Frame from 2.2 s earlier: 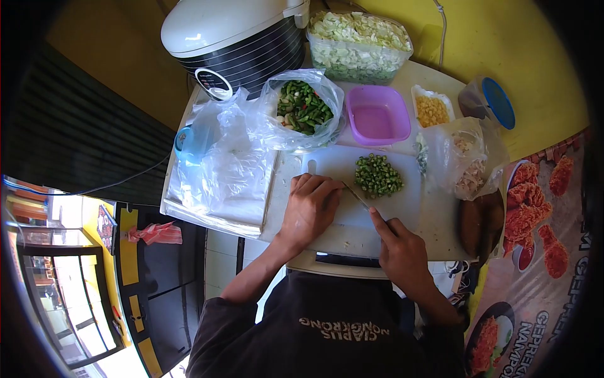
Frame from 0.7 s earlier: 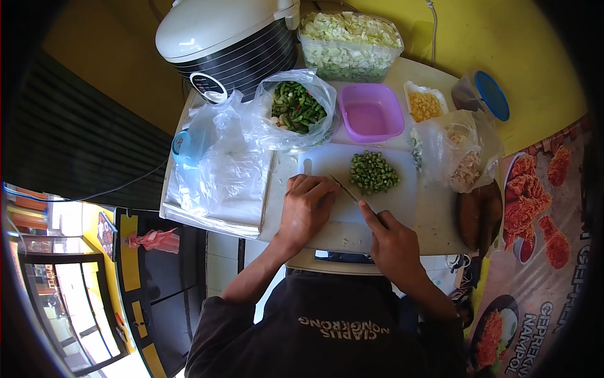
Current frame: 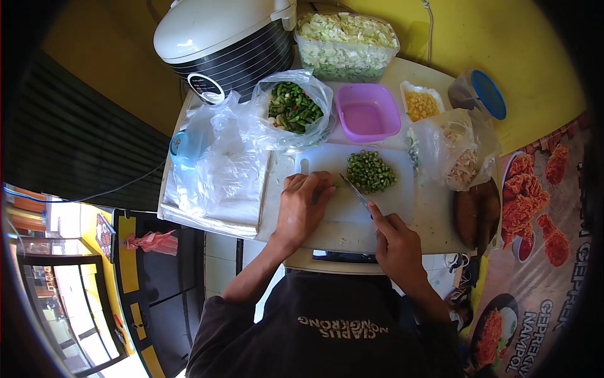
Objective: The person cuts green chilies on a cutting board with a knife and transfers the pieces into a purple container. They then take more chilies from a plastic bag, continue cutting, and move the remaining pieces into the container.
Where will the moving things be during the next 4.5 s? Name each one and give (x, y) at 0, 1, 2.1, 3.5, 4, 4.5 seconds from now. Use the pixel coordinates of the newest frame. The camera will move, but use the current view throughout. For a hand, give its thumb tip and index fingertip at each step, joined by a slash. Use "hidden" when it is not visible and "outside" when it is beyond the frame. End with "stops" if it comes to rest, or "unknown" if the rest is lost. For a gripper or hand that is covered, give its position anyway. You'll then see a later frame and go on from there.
right hand: (381, 232)/(371, 202) (367, 233)/(356, 197) (376, 238)/(366, 207) (375, 239)/(363, 207) (373, 237)/(358, 202) (378, 232)/(369, 203)

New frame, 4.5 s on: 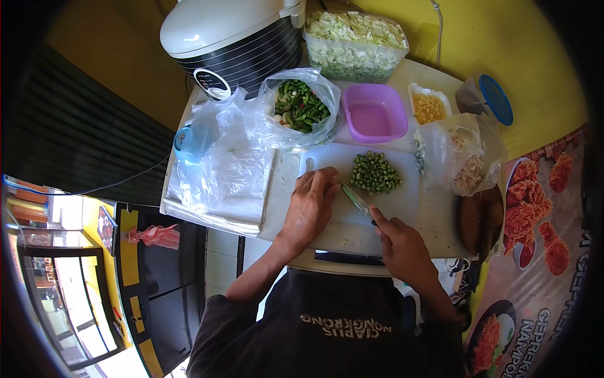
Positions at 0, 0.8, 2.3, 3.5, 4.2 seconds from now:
small knife with black handle: (362, 206) (367, 195) (362, 203) (358, 193) (358, 198)
left hand: (335, 189)/(334, 172) (308, 170)/(308, 162) (334, 180)/(335, 172) (331, 187)/(335, 179) (332, 188)/(334, 181)

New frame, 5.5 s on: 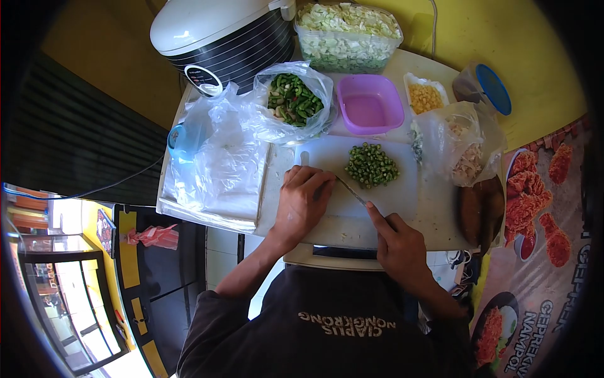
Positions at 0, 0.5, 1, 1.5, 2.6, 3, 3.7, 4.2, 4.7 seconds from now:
small knife with black handle: (359, 198) (348, 188) (356, 188) (353, 188) (354, 187) (362, 192) (358, 196) (357, 193) (352, 190)
right hand: (381, 235)/(367, 203) (368, 226)/(353, 190) (375, 226)/(364, 192) (371, 223)/(363, 191) (375, 230)/(362, 194) (381, 230)/(370, 197) (378, 232)/(367, 198) (375, 236)/(364, 197) (371, 233)/(362, 196)

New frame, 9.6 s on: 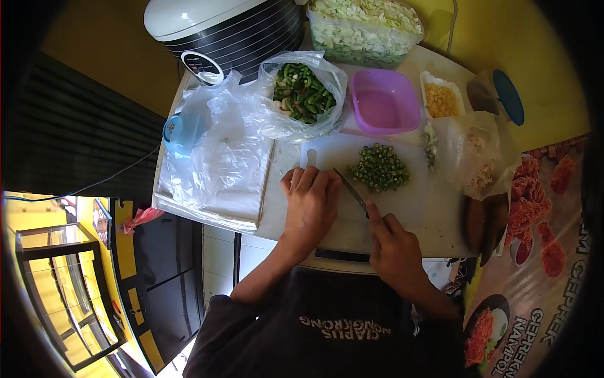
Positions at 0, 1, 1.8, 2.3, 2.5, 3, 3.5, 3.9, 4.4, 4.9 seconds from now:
small knife with black handle: (361, 199) (356, 192) (361, 190) (359, 188) (359, 186) (368, 187) (366, 194) stops
green chili: hidden hidden hidden hidden hidden (343, 162) (340, 173) stops
left hand: (336, 182)/(334, 179) (320, 180)/(323, 169) (276, 88)/(284, 78) (294, 103)/(298, 92) (293, 100)/(297, 89) (331, 168)/(335, 157) (335, 181)/(335, 172) stops
right hand: (375, 240)/(369, 201) (370, 230)/(366, 196) (378, 226)/(371, 195) (376, 224)/(369, 193) (376, 220)/(369, 193) (380, 226)/(376, 193) (382, 234)/(373, 200) (387, 239)/(374, 202) (389, 238)/(373, 203) (384, 236)/(369, 199)

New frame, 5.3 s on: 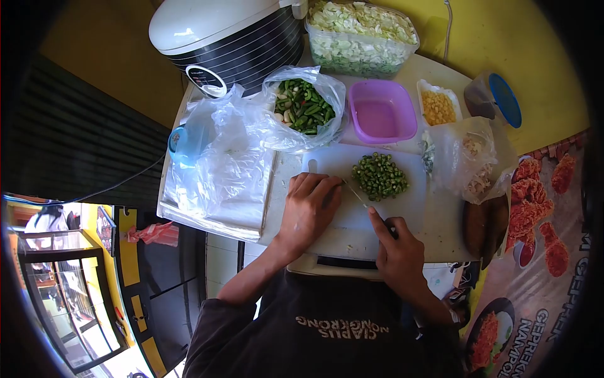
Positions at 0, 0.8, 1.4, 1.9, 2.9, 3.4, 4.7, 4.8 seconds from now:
right hand: (384, 243)/(372, 209) (376, 241)/(363, 202) (384, 235)/(373, 201) (381, 243)/(368, 209) (382, 245)/(371, 208) (378, 239)/(367, 208) (376, 236)/(361, 200) (381, 240)/(368, 206)

